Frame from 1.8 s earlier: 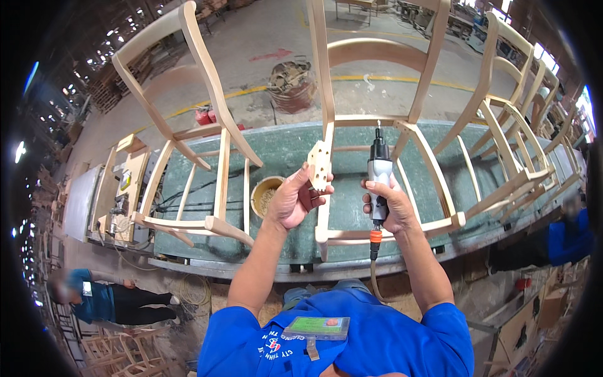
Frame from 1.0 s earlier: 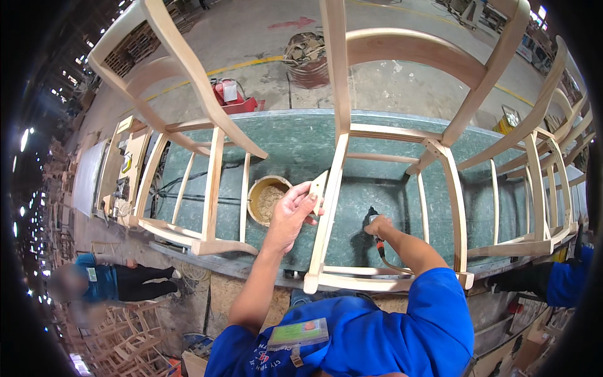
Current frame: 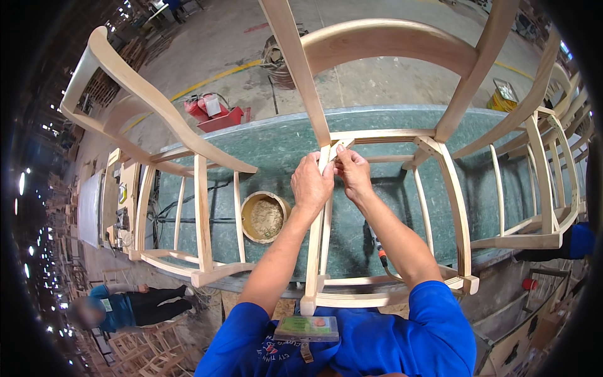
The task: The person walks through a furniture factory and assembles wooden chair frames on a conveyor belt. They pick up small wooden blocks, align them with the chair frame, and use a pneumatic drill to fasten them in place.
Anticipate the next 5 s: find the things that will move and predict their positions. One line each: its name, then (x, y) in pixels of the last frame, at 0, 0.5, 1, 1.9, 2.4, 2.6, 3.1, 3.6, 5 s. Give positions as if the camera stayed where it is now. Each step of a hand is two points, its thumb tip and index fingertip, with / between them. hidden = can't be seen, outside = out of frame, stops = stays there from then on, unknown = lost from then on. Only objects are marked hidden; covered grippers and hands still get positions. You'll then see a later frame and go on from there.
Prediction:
pneumatic drill: (378, 240) (378, 240) (378, 240) (378, 240) (378, 240) (378, 240) (377, 232) (378, 234) (347, 288)
left hand: (330, 163)/(319, 156) (331, 164)/(321, 159) (334, 164)/(321, 158) (331, 162)/(318, 161) (303, 170)/(303, 167) (277, 214)/(276, 214) (274, 216)/(271, 217) (251, 205)/(255, 206) (329, 191)/(326, 198)
right hand: (340, 145)/(337, 154) (341, 146)/(338, 155) (340, 146)/(338, 155) (335, 145)/(336, 156) (348, 144)/(345, 157) (372, 201)/(387, 197) (371, 233)/(383, 225) (372, 223)/(378, 226) (347, 270)/(346, 242)

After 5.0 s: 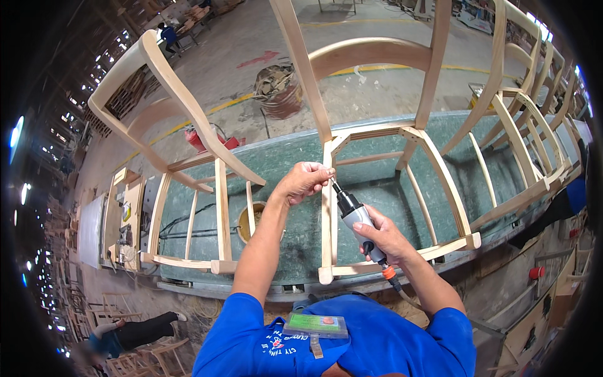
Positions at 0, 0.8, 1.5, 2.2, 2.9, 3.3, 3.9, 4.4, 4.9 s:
pneumatic drill: (359, 221) (361, 186) (354, 173) (350, 169) (359, 210) (349, 211) (352, 203) (360, 180) (357, 176)
left hand: (333, 169)/(331, 177) (333, 149)/(316, 155) (341, 151)/(324, 155) unknown
right hand: (356, 226)/(352, 210) (356, 184)/(355, 183) (350, 173)/(349, 174) (347, 167)/(347, 168) (352, 210)/(353, 202) (340, 213)/(342, 198) (343, 203)/(345, 197) (351, 180)/(354, 180) (349, 177)/(353, 176)

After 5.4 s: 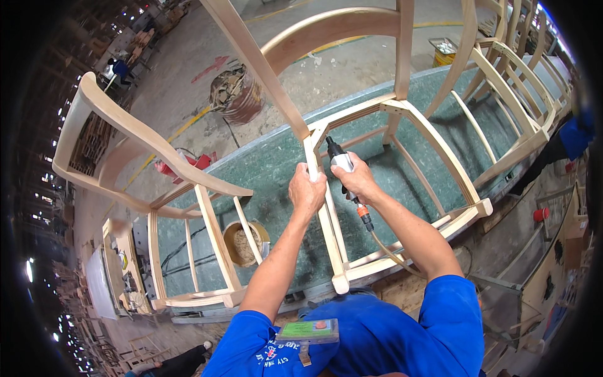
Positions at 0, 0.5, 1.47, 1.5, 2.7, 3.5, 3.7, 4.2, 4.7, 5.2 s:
pneumatic drill: (343, 168) (363, 221) (389, 225) (391, 216) (361, 141) (353, 141) (353, 141) (404, 159) (379, 185) (367, 214)
left hand: (321, 174)/(311, 170) (287, 191)/(293, 187) (317, 195)/(319, 185) (318, 191)/(320, 182) (313, 153)/(304, 157) (314, 154)/(306, 157) (314, 152)/(307, 156) (300, 301)/(297, 305) (240, 283)/(235, 280) (242, 259)/(240, 255)
right hand: (334, 168)/(339, 160) (354, 231)/(358, 207) (396, 243)/(384, 204) (397, 236)/(385, 198) (369, 150)/(353, 130) (362, 149)/(345, 130) (362, 149)/(344, 130) (403, 172)/(397, 152) (399, 197)/(362, 167) (379, 219)/(347, 189)

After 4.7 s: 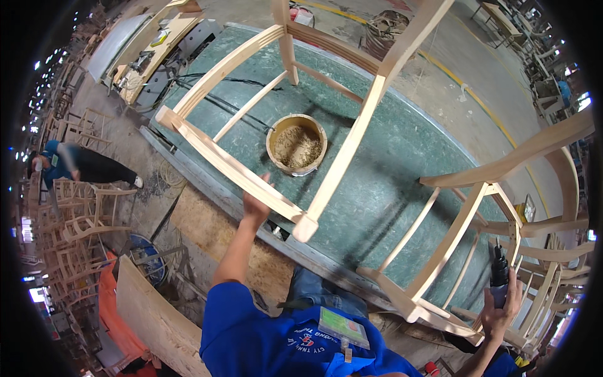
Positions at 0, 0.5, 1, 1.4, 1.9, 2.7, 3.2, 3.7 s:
pneumatic drill: (499, 281) (520, 311) (518, 365) (483, 372) (493, 350) (500, 296) (503, 258) (491, 230)
left hand: (272, 187)/(269, 178) (286, 161)/(286, 155) (295, 153)/(295, 149) (279, 176)/(279, 165) (381, 283)/(386, 272) (493, 269)/(486, 268) (492, 224)/(486, 226) (474, 198)/(472, 194)
right hand: (492, 295)/(514, 267) (510, 314)/(542, 300) unknown

